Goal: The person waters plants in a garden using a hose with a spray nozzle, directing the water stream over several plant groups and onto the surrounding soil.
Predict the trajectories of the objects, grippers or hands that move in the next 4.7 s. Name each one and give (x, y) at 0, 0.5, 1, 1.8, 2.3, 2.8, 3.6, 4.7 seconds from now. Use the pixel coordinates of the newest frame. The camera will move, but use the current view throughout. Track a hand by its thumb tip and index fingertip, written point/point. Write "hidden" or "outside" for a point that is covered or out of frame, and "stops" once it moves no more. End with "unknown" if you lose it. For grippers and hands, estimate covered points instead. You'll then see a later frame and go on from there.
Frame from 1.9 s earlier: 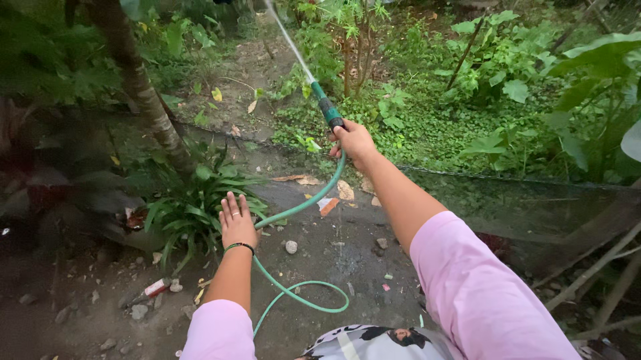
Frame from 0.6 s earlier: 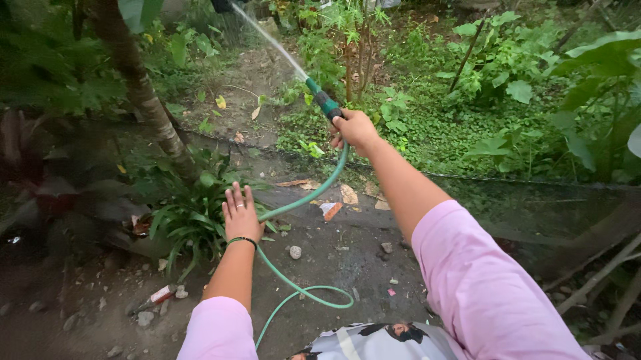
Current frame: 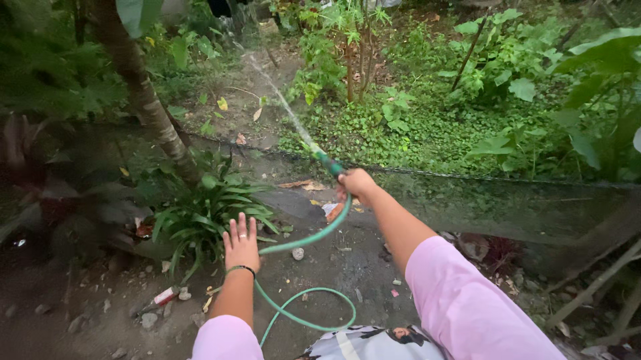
green garden hose with spray nozzle: (334, 167) (329, 176) (318, 176) (310, 174) (308, 174) (312, 166) (316, 154) (318, 147)
left hand: (256, 253)/(250, 216) (254, 258)/(259, 228) (252, 261)/(256, 232) (253, 265)/(256, 231) (262, 259)/(264, 223) (268, 258)/(254, 224) (268, 255)/(259, 220) (267, 252)/(259, 219)
right hand: (340, 178)/(337, 182) (339, 187)/(336, 190) (327, 183)/(325, 189) (319, 180)/(319, 186) (319, 179)/(320, 185) (320, 172)/(322, 181) (324, 161)/(324, 166) (327, 157)/(325, 159)

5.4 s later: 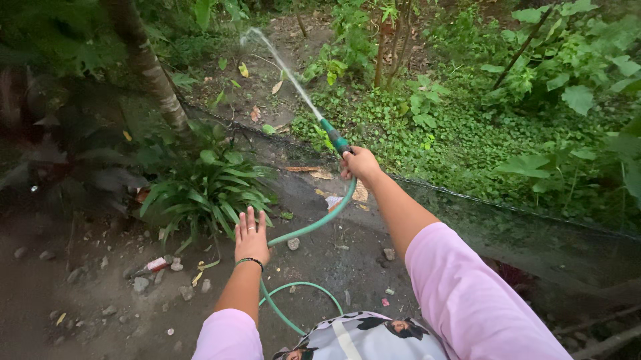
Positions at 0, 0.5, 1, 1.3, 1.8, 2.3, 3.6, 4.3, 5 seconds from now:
green garden hose with spray nozzle: (337, 139) (338, 137) (338, 142) (342, 141) (344, 142) (343, 144) (402, 136) (444, 113) (462, 116)
left hand: (266, 248)/(260, 210) (266, 247)/(263, 210) (273, 251)/(267, 211) (276, 248)/(266, 210) (278, 248)/(268, 210) (278, 247)/(268, 209) (300, 240)/(296, 210) (319, 224)/(318, 186) (329, 221)/(330, 183)
right hand: (345, 154)/(342, 156) (347, 152)/(344, 151) (348, 155)/(344, 152) (351, 154)/(347, 156) (352, 155)/(349, 157) (352, 156)/(350, 159) (401, 146)/(400, 152) (443, 134)/(445, 132) (461, 136)/(460, 134)

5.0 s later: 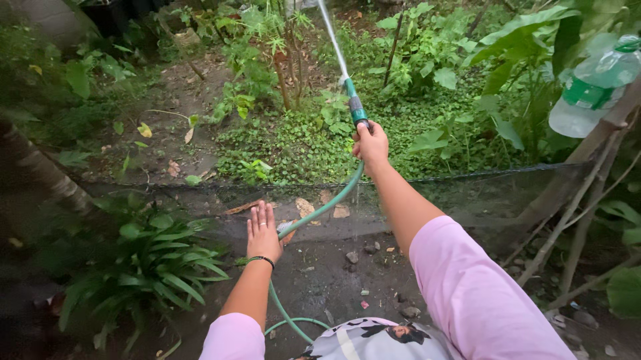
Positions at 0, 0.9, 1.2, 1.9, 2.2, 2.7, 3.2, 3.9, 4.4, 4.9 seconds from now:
green garden hose with spray nozzle: (357, 108) (367, 108) (372, 108) (392, 105) (401, 109) (406, 112) (411, 109) (409, 110) (413, 110) (420, 110)
left hand: (278, 239)/(267, 203) (287, 237)/(278, 199) (288, 234)/(279, 196) (298, 216)/(296, 184) (299, 209)/(301, 182) (299, 199)/(307, 164) (302, 185)/(315, 158) (305, 185)/(317, 159) stops
right hand: (361, 124)/(361, 123) (372, 127)/(372, 123) (376, 126)/(374, 123) (398, 122)/(394, 120) (406, 127)/(401, 125) (412, 129)/(406, 127) (417, 127)/(411, 125) (415, 127)/(409, 126) (418, 126)/(412, 125) (424, 126)/(418, 126)

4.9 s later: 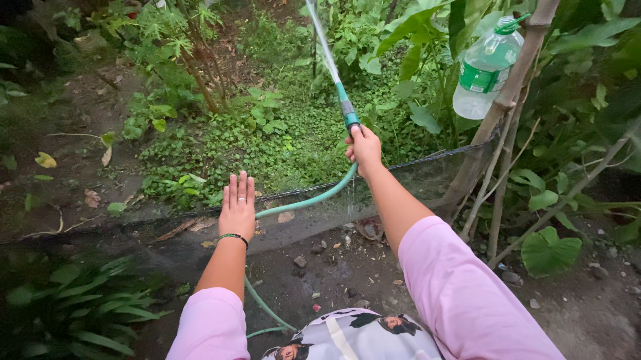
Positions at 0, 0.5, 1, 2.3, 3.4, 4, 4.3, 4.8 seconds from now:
green garden hose with spray nozzle: (349, 111) (351, 108) (354, 106) (353, 105) (361, 104) (365, 103) stops
left hand: (241, 211)/(249, 177) (242, 213)/(247, 179) (244, 213)/(245, 178) (252, 217)/(250, 182) (254, 214)/(252, 179) (264, 220)/(257, 179) stops
right hand: (355, 127)/(350, 127) (357, 125)/(351, 127) (358, 123)/(352, 124) (359, 121)/(354, 121) (367, 121)/(360, 123) (371, 121)/(364, 122) stops

